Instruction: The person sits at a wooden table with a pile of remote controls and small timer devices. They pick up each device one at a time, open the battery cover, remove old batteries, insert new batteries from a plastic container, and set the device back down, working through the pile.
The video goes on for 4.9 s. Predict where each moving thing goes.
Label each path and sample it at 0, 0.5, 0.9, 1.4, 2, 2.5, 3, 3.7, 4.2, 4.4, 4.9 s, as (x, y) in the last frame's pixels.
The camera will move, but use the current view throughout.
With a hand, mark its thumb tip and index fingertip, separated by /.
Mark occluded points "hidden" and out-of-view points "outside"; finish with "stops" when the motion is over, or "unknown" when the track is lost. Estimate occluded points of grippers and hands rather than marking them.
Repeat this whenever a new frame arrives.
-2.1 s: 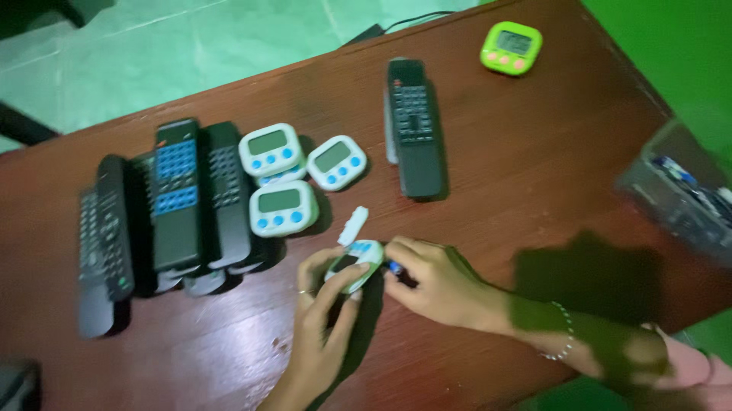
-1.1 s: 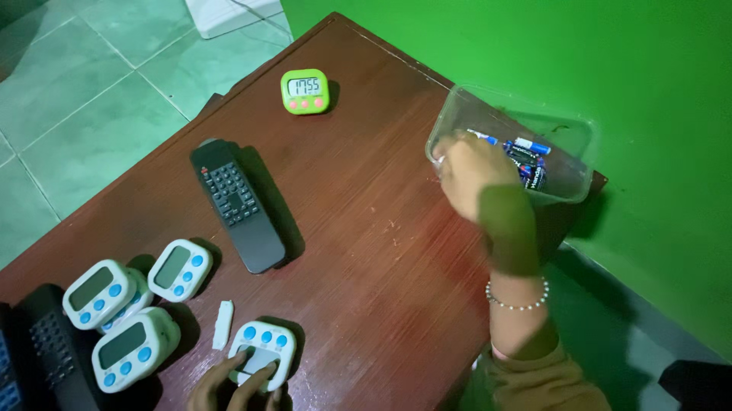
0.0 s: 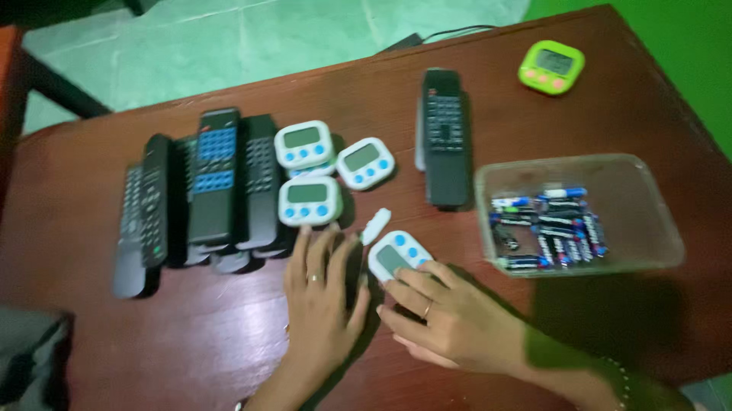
white timer with blue buttons: (399, 260) (379, 257) (368, 258) (371, 246) stops
white timer with blue buttons: (309, 200) (320, 219) (333, 239) (374, 273) (386, 291) (383, 298) (382, 300) (353, 287) (357, 286) (363, 286) (370, 294)
blue and white battery: hidden hidden hidden hidden hidden hidden hidden (370, 279) (376, 282) (382, 285) (389, 294)
white battery cover: hidden hidden hidden hidden hidden hidden hidden (383, 283) (377, 279) (366, 276) (339, 267)
left hand: (362, 279)/(350, 239) (323, 246)/(320, 208) (348, 261)/(320, 241) (387, 316)/(347, 276) (401, 316)/(379, 260) (399, 322)/(385, 269) (396, 324)/(382, 275) (381, 295)/(346, 255) (367, 304)/(353, 254) (368, 306)/(359, 253) (377, 309)/(365, 259)
right hand: (408, 344)/(390, 314) (419, 294)/(381, 263) (417, 281)/(402, 258) (405, 302)/(385, 258) (397, 295)/(384, 275) (394, 299)/(374, 282) (400, 305)/(381, 270) (404, 285)/(389, 252) (402, 299)/(389, 247) (394, 308)/(378, 252) (392, 323)/(372, 261)

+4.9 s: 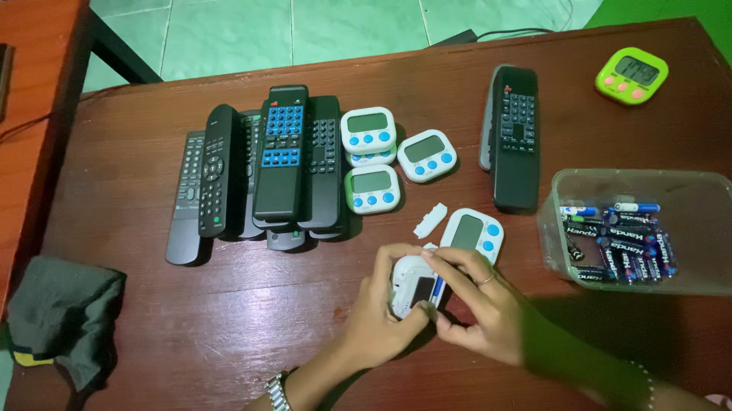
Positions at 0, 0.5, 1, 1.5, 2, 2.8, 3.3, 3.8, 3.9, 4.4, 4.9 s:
white timer with blue buttons: (417, 287) (418, 286) (398, 261) (388, 242) (404, 242) (431, 226) (440, 205) stops
white timer with blue buttons: (372, 190) (372, 190) (372, 190) (372, 190) (372, 190) (378, 210) (394, 242) (430, 271) (440, 282) (429, 287) (431, 287)
blue and white battery: (437, 290) (438, 284) (423, 326) (420, 315) (550, 260) (581, 248) stops
left hand: (424, 303)/(416, 251) (427, 302)/(416, 252) (409, 275)/(386, 232) (401, 270)/(370, 215) (410, 290)/(435, 249) (396, 241)/(375, 200) (416, 268)/(386, 228) (445, 307)/(404, 235) (451, 321)/(411, 234) (455, 319)/(420, 256) (455, 317)/(441, 255)
right hand: (436, 320)/(426, 254) (443, 320)/(447, 293) (433, 306)/(423, 268) (432, 353)/(416, 330) (525, 254)/(540, 244) (425, 304)/(425, 254) (470, 271)/(436, 240) (442, 301)/(436, 251) (438, 302)/(438, 253) (440, 293)/(434, 258) (454, 278)/(440, 255)

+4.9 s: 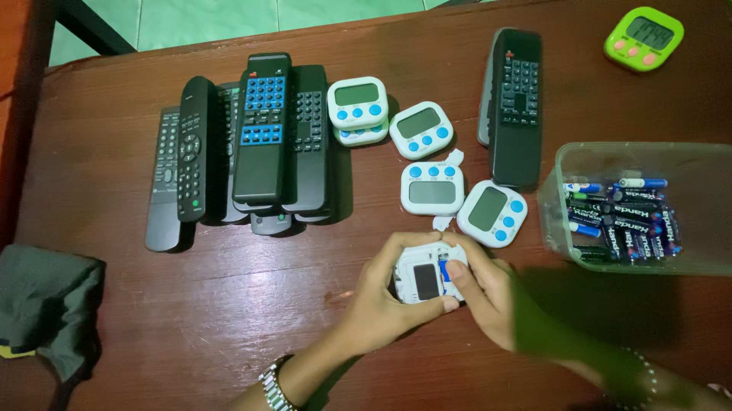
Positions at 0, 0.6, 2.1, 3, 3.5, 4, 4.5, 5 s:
white timer with blue buttons: (429, 275) (413, 259) (419, 253) (378, 220) (375, 206) stops
white timer with blue buttons: (358, 102) (358, 102) (358, 102) (358, 102) (358, 102) (358, 102) (348, 112) (416, 259)
blue and white battery: (445, 272) (433, 259) (439, 255) (580, 213) hidden hidden hidden hidden
white battery cover: (460, 265) (450, 265) hidden (418, 238) stops
left hand: (454, 304)/(438, 241) (429, 280)/(412, 222) (424, 273)/(408, 210) (379, 246)/(366, 207) (399, 252)/(399, 210) (403, 251)/(383, 198) (398, 246)/(370, 195) (421, 276)/(405, 215)
right hand: (453, 264)/(437, 240) (464, 257)/(449, 232) (442, 284)/(439, 265) (580, 206)/(595, 196) (436, 286)/(427, 248) (377, 159)/(377, 108) (362, 133)/(357, 102) (430, 254)/(415, 228)

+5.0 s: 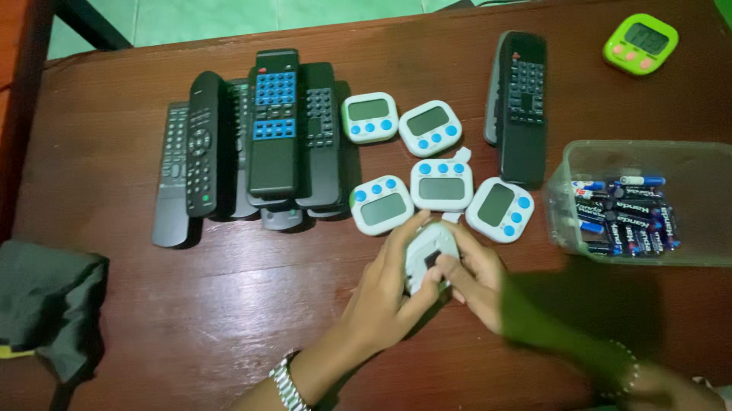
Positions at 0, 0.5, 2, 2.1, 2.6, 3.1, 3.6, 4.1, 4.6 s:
white timer with blue buttons: (430, 258) (437, 277) (412, 263) (415, 266) (420, 272) (415, 258) (369, 223) (370, 191) (372, 173)
blue and white battery: hidden hidden (441, 267) (443, 271) (446, 284) (407, 301) (407, 301) (407, 301) (416, 318)
left hand: (436, 276)/(421, 213) (458, 307)/(436, 241) (416, 265)/(420, 215) (418, 269)/(425, 218) (426, 271)/(435, 227) (412, 253)/(412, 217) (379, 240)/(344, 208) (393, 239)/(413, 210) (400, 242)/(413, 203)
right hand: (443, 254)/(426, 226) (450, 266)/(441, 258) (438, 296)/(435, 230) (436, 304)/(436, 232) (439, 306)/(444, 258) (442, 279)/(441, 253) (415, 369)/(412, 313) (406, 343)/(407, 321) (423, 342)/(403, 324)

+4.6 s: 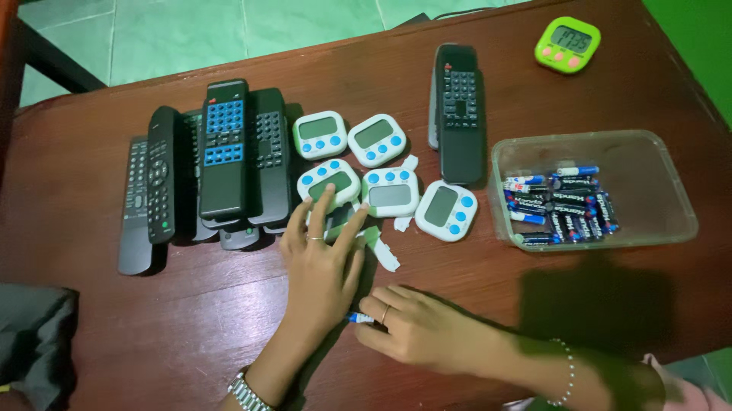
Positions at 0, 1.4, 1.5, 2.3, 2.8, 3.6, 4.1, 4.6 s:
white timer with blue buttons: (328, 185) (322, 170) stops
white timer with blue buttons: (319, 135) (315, 128) (316, 131) (376, 256) (372, 275) (356, 261) (361, 268) (364, 271)
blue and white battery: hidden hidden hidden hidden (390, 263) (376, 256) (385, 266) (382, 261)
left hand: (357, 249)/(364, 210) (363, 247)/(347, 200) (363, 248)/(346, 201) (384, 272)/(365, 227) (402, 296)/(378, 242) (372, 273)/(353, 234) (372, 269)/(362, 239) (375, 273)/(366, 245)
right hand: (384, 342)/(363, 327) (311, 154)/(301, 115) (312, 151)/(302, 105) (392, 243)/(383, 240) (393, 255)/(383, 254) (393, 265)/(378, 222) (388, 301)/(368, 228) (393, 302)/(383, 266)

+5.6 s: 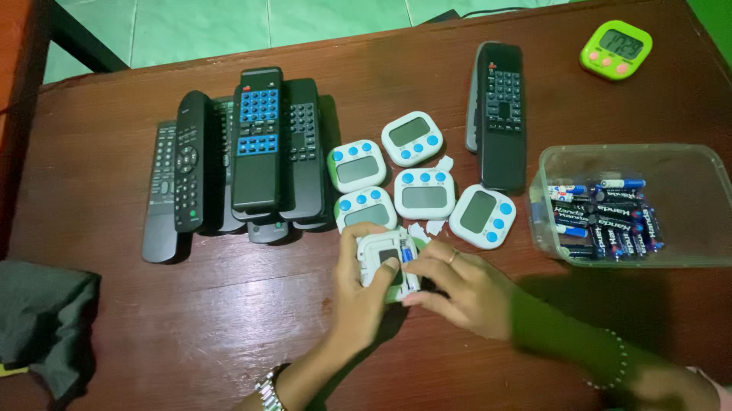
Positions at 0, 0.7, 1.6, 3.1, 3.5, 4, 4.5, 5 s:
white timer with blue buttons: (388, 264) (386, 255) (370, 207) (371, 204) (373, 200) (374, 200) (361, 207) (361, 207)
white timer with blue buttons: (412, 138) (412, 138) (412, 138) (412, 138) (412, 137) (413, 138) (413, 270) (421, 272)
blue and white battery: (407, 258) (652, 196) hidden hidden hidden hidden hidden hidden
left hand: (393, 262)/(383, 234) (386, 268)/(359, 232) (390, 250)/(382, 197) (410, 273)/(404, 217) (411, 267)/(407, 213) (411, 266)/(407, 213) (394, 272)/(381, 221) (411, 281)/(400, 243)
right hand: (414, 304)/(410, 266) (631, 185)/(630, 199) (421, 254)/(428, 209) (429, 217)/(431, 188) (400, 168)/(399, 130) (401, 151)/(412, 112) (416, 316)/(413, 313) (426, 283)/(426, 260)

